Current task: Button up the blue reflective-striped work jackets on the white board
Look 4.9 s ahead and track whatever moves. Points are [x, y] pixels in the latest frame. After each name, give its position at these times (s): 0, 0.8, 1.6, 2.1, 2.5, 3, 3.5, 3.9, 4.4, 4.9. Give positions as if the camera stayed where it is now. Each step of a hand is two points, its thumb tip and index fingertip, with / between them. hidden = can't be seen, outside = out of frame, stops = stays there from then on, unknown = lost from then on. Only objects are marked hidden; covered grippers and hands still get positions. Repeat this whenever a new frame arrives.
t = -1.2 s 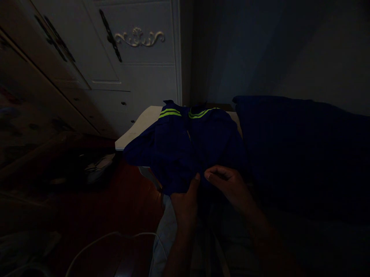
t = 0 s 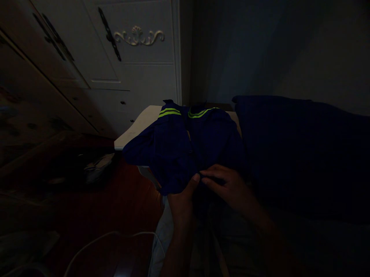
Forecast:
left hand: [198, 173]/[186, 165] [199, 172]/[196, 174] [210, 181]/[203, 180] unknown
right hand: [203, 179]/[197, 174] [207, 174]/[200, 178] [208, 170]/[208, 178] [198, 162]/[201, 159] [203, 156]/[208, 163] [205, 157]/[203, 156] [208, 157]/[203, 150] [209, 148]/[208, 145] [208, 151]/[201, 146] [205, 153]/[199, 148]

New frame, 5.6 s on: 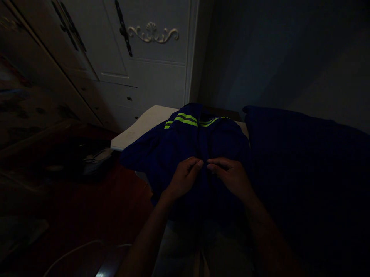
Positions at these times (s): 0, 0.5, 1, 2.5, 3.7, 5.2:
left hand: [203, 162]/[202, 172] [204, 164]/[206, 170] [207, 169]/[207, 169] [198, 142]/[197, 143] [201, 153]/[205, 150] [200, 149]/[203, 147]
right hand: [208, 165]/[205, 162] [210, 165]/[208, 165] [208, 163]/[208, 168] [203, 147]/[204, 151] [207, 144]/[204, 142] [208, 145]/[201, 143]

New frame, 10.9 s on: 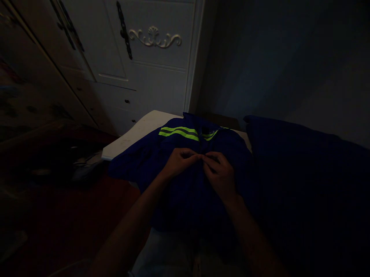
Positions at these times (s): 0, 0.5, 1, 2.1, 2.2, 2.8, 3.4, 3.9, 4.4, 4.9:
left hand: [200, 157]/[200, 158] [199, 158]/[197, 157] [198, 159]/[197, 156] [199, 161]/[199, 158] [201, 162]/[200, 159] [199, 157]/[200, 158] [198, 157]/[200, 156] [198, 160]/[201, 157] [199, 159]/[204, 159] [195, 153]/[200, 150]
right hand: [205, 161]/[198, 157] [203, 161]/[197, 157] [202, 158]/[200, 156] [204, 160]/[202, 159] [204, 160]/[202, 159] [204, 160]/[204, 161] [203, 160]/[202, 160] [202, 161]/[201, 163] [201, 161]/[201, 165] [210, 164]/[213, 150]

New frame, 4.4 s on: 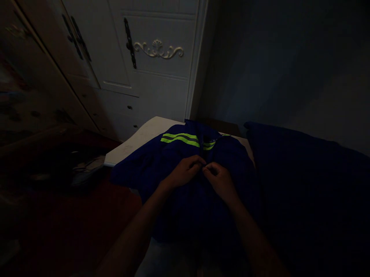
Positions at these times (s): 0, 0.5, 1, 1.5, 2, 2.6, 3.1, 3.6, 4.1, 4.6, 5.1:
left hand: [202, 165]/[207, 166] [198, 159]/[202, 157] [196, 165]/[201, 162] [192, 167]/[186, 165] [183, 147]/[174, 145] [168, 140]/[168, 138] [191, 147]/[183, 144] [186, 137]/[185, 136] [196, 153]/[194, 152] [194, 146]/[193, 148] [193, 146]/[193, 149]
right hand: [203, 168]/[204, 171] [212, 171]/[215, 156] [242, 172]/[234, 154] [227, 140]/[219, 142] [235, 147]/[218, 142] [204, 133]/[200, 132] [213, 128]/[216, 127] [206, 136]/[206, 134] [215, 126]/[215, 124] [198, 151]/[194, 142] [198, 148]/[196, 146]

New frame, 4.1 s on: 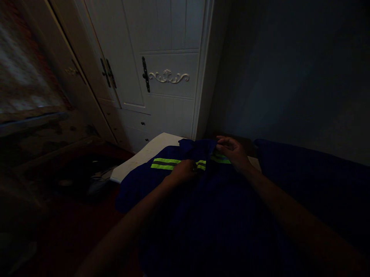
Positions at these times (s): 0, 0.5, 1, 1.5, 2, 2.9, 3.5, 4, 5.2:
left hand: [198, 173]/[197, 171] [196, 165]/[196, 167] [195, 165]/[195, 168] [195, 166]/[196, 166] [194, 165]/[196, 168] [199, 167]/[198, 166] stops
right hand: [216, 147]/[218, 143] [200, 172]/[197, 161] [200, 167]/[198, 165] [201, 167]/[198, 165] [203, 167]/[195, 166] [202, 164]/[200, 164] [202, 165]/[201, 167] stops

